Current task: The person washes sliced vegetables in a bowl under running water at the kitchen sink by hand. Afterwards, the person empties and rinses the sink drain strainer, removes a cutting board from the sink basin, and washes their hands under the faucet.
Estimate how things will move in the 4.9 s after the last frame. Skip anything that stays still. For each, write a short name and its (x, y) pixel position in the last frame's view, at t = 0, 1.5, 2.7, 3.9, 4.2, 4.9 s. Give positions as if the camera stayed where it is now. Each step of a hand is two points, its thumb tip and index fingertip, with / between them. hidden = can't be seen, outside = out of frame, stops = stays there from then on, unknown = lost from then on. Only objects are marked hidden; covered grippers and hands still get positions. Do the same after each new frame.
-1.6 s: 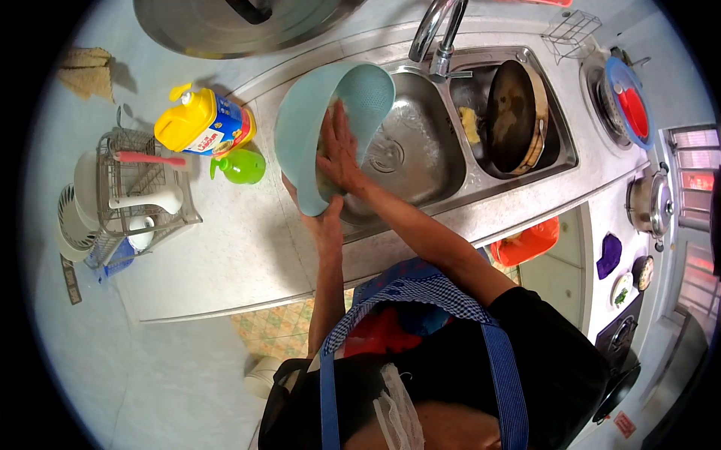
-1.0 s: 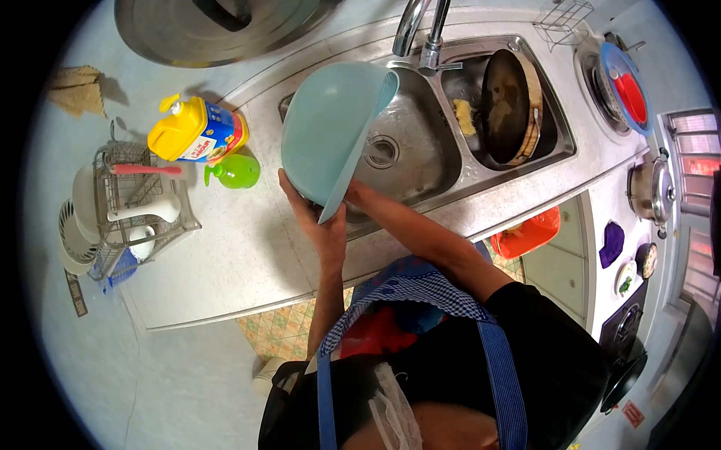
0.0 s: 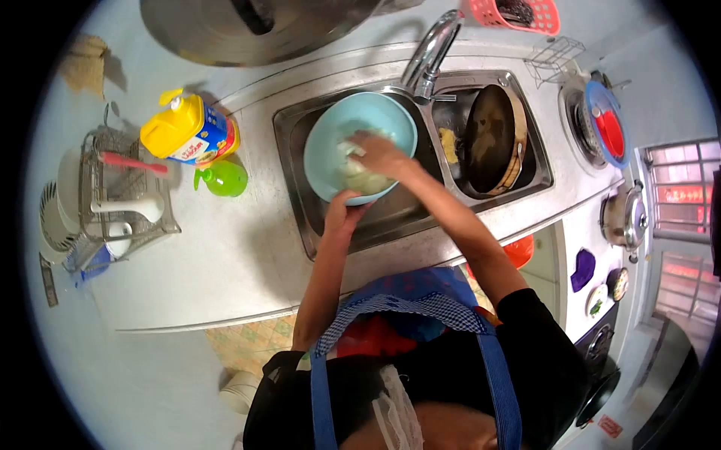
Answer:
light blue plastic bowl: (359, 146) (361, 140) (359, 141) (384, 152) (375, 151) (349, 160)
pale sliced vegetables: (365, 171) (361, 147) (360, 140) (382, 162) (378, 159) (351, 167)
left hand: (354, 190)/(357, 181) (346, 183)/(350, 172) (348, 185)/(353, 175) (370, 188)/(373, 178) (362, 191)/(365, 180) (341, 204)/(341, 191)
right hand: (350, 159)/(345, 139) (365, 182)/(346, 173) (366, 169)/(344, 159) (379, 136)/(369, 129) (429, 94)/(427, 87) (425, 90)/(425, 81)

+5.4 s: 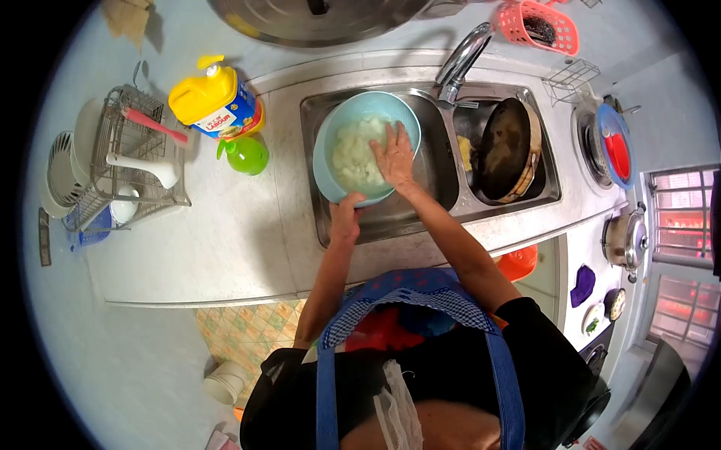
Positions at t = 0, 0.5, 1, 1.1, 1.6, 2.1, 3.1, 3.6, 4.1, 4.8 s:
light blue plastic bowl: (366, 147) (359, 147) (351, 143) (351, 143) (346, 145) (352, 143) (347, 138) (353, 133) (358, 130) (373, 133)
pale sliced vegetables: (360, 154) (350, 152) (339, 145) (339, 145) (341, 161) (336, 151) (344, 148) (335, 139) (342, 159) hidden
left hand: (360, 193)/(360, 185) (353, 199)/(352, 196) (347, 197)/(347, 196) (348, 198)/(349, 197) (344, 198)/(346, 190) (346, 197)/(348, 194) (344, 189)/(339, 176) (348, 189)/(328, 168) (351, 197)/(311, 155) (362, 198)/(320, 153)
right hand: (372, 144)/(389, 124) (350, 146)/(374, 123) (335, 149)/(356, 123) (330, 153)/(349, 125) (338, 137)/(342, 114) (330, 151)/(349, 121) (399, 109)/(387, 103) (337, 137)/(360, 111) (325, 144)/(355, 109) (318, 168)/(325, 133)

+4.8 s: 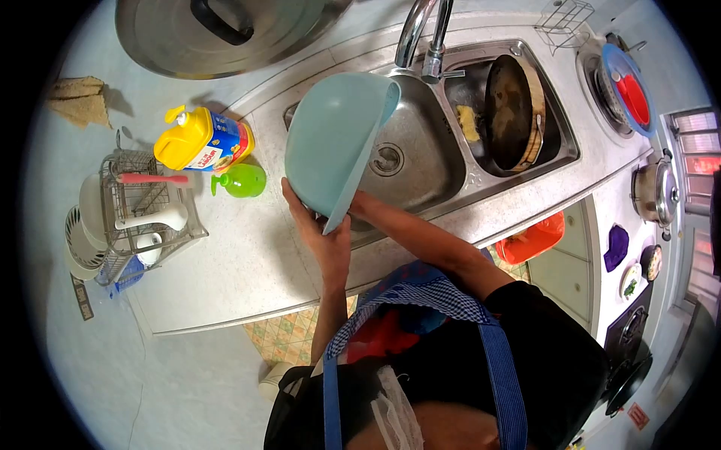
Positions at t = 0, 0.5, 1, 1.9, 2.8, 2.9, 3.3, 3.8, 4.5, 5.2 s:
light blue plastic bowl: (336, 144) (336, 150) (315, 153) (295, 226) (298, 202) (298, 199) (296, 194) (281, 211) (285, 210) (291, 208)
pale sliced vegetables: hidden hidden (309, 173) (308, 221) (315, 202) (315, 198) (312, 195) (298, 212) (301, 213) (304, 212)
chrome faucet lever: (453, 74) (453, 74) (453, 74) (453, 74) (453, 74) (453, 74) (453, 74) (452, 73) (440, 82) (440, 82)
left hand: (343, 212)/(285, 182) (345, 211)/(284, 190) (327, 223)/(290, 202) (316, 278)/(305, 262) (316, 254)/(308, 238) (315, 253)/(307, 236) (314, 254)/(304, 233) (304, 270)/(294, 246) (306, 269)/(298, 246) (309, 269)/(305, 246)
right hand: (301, 186)/(303, 147) (296, 192)/(304, 144) (293, 186)/(302, 137) (382, 172)/(382, 160) (395, 146)/(389, 143) (404, 137)/(396, 133) (458, 58)/(451, 58) (454, 49)/(447, 46) (386, 121)/(380, 112) (369, 122)/(363, 117)

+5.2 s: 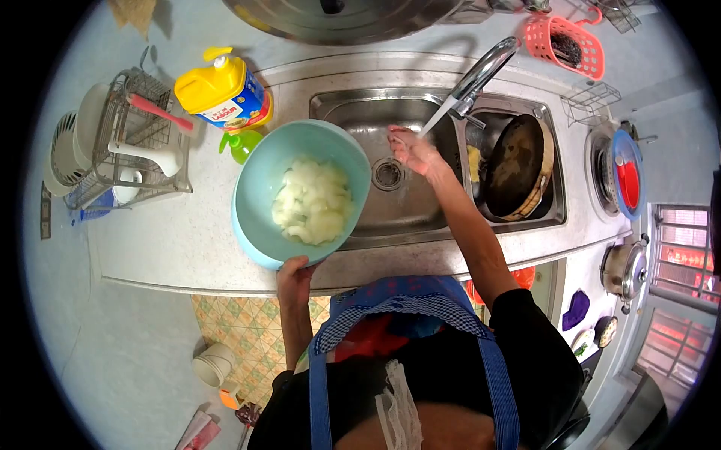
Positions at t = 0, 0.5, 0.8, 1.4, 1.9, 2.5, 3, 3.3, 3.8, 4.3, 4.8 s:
light blue plastic bowl: (301, 192) (304, 194) (316, 185) (341, 169) (331, 171) (357, 154) (380, 162) (380, 163) (409, 155) (412, 153) (389, 158)
pale sliced vegetables: (312, 200) (311, 202) (317, 196) (349, 181) (334, 182) (343, 169) (352, 165) (348, 174) (368, 160) (365, 159) (374, 171)
left hand: (302, 258)/(301, 234) (304, 255)/(308, 237) (312, 247)/(315, 233) (334, 227)/(337, 212) (324, 233)/(327, 216) (329, 204)/(330, 187) (350, 206)/(350, 187) (346, 202)/(343, 184) (381, 179)/(370, 162) (385, 178)/(372, 158) (363, 196)/(362, 186)
right hand: (397, 135)/(391, 129) (402, 128)/(397, 121) (412, 129)/(401, 129) (388, 144)/(377, 134) (486, 111)/(481, 114) (363, 193)/(374, 150) (345, 181)/(360, 145) (347, 177)/(353, 156) (363, 152)/(373, 138) (363, 153)/(367, 138) (387, 172)/(378, 133)

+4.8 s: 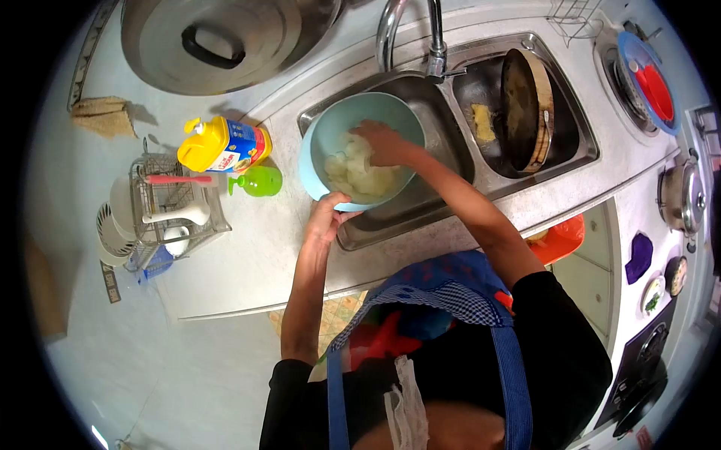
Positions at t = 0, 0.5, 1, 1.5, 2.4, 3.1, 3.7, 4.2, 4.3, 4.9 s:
light blue plastic bowl: (362, 152) (362, 158) (372, 151) (366, 141) (359, 145) (363, 156) (365, 169) (367, 158) (365, 155) (356, 138)
pale sliced vegetables: (359, 166) (368, 174) (355, 169) (340, 162) (355, 158) (373, 167) (373, 176) (356, 168) (348, 166) (337, 167)
left hand: (345, 195)/(348, 186) (340, 202)/(343, 192) (345, 189)/(346, 185) (331, 171)/(331, 168) (323, 177)/(325, 178) (334, 190)/(340, 187) (335, 207)/(340, 201) (339, 192)/(340, 186) (337, 185)/(337, 181) (324, 166)/(311, 135)
right hand: (372, 163)/(350, 130) (369, 167)/(352, 143) (354, 180)/(352, 151) (339, 160)/(339, 146) (346, 158)/(343, 139) (404, 208)/(389, 190) (369, 201)/(352, 191) (355, 185)/(353, 151) (346, 180)/(346, 148) (326, 153)/(330, 138)

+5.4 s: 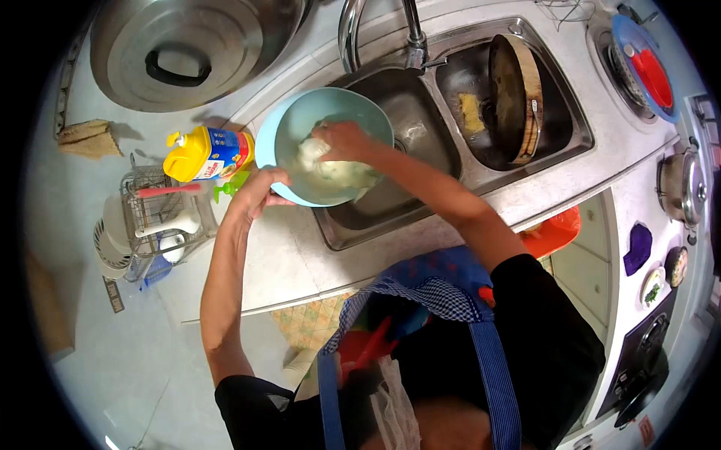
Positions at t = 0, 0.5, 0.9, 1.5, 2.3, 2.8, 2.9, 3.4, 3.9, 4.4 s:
light blue plastic bowl: (324, 146) (333, 177) (337, 178) (346, 191) (530, 207) (612, 187) (621, 183) (616, 136) (632, 128) (627, 129)
pale sliced vegetables: (332, 164) (356, 178) (351, 185) (357, 192) (559, 236) (606, 190) (605, 177) (613, 144) (624, 132) (622, 135)
left hand: (289, 176)/(291, 176) (314, 221)/(326, 206) (328, 219)/(337, 206) (338, 235)/(347, 222) (490, 278)/(498, 249) (590, 239)/(592, 222) (601, 235)/(603, 216) (616, 180)/(614, 176) (637, 163)/(631, 159) (565, 247)/(567, 235)
right hand: (319, 152)/(314, 131) (331, 154)/(326, 142) (322, 168)/(319, 153) (404, 209)/(402, 185) (581, 208)/(592, 181) (627, 162)/(636, 144) (615, 159)/(621, 140) (639, 139)/(634, 129) (676, 134)/(677, 120) (644, 141)/(648, 116)

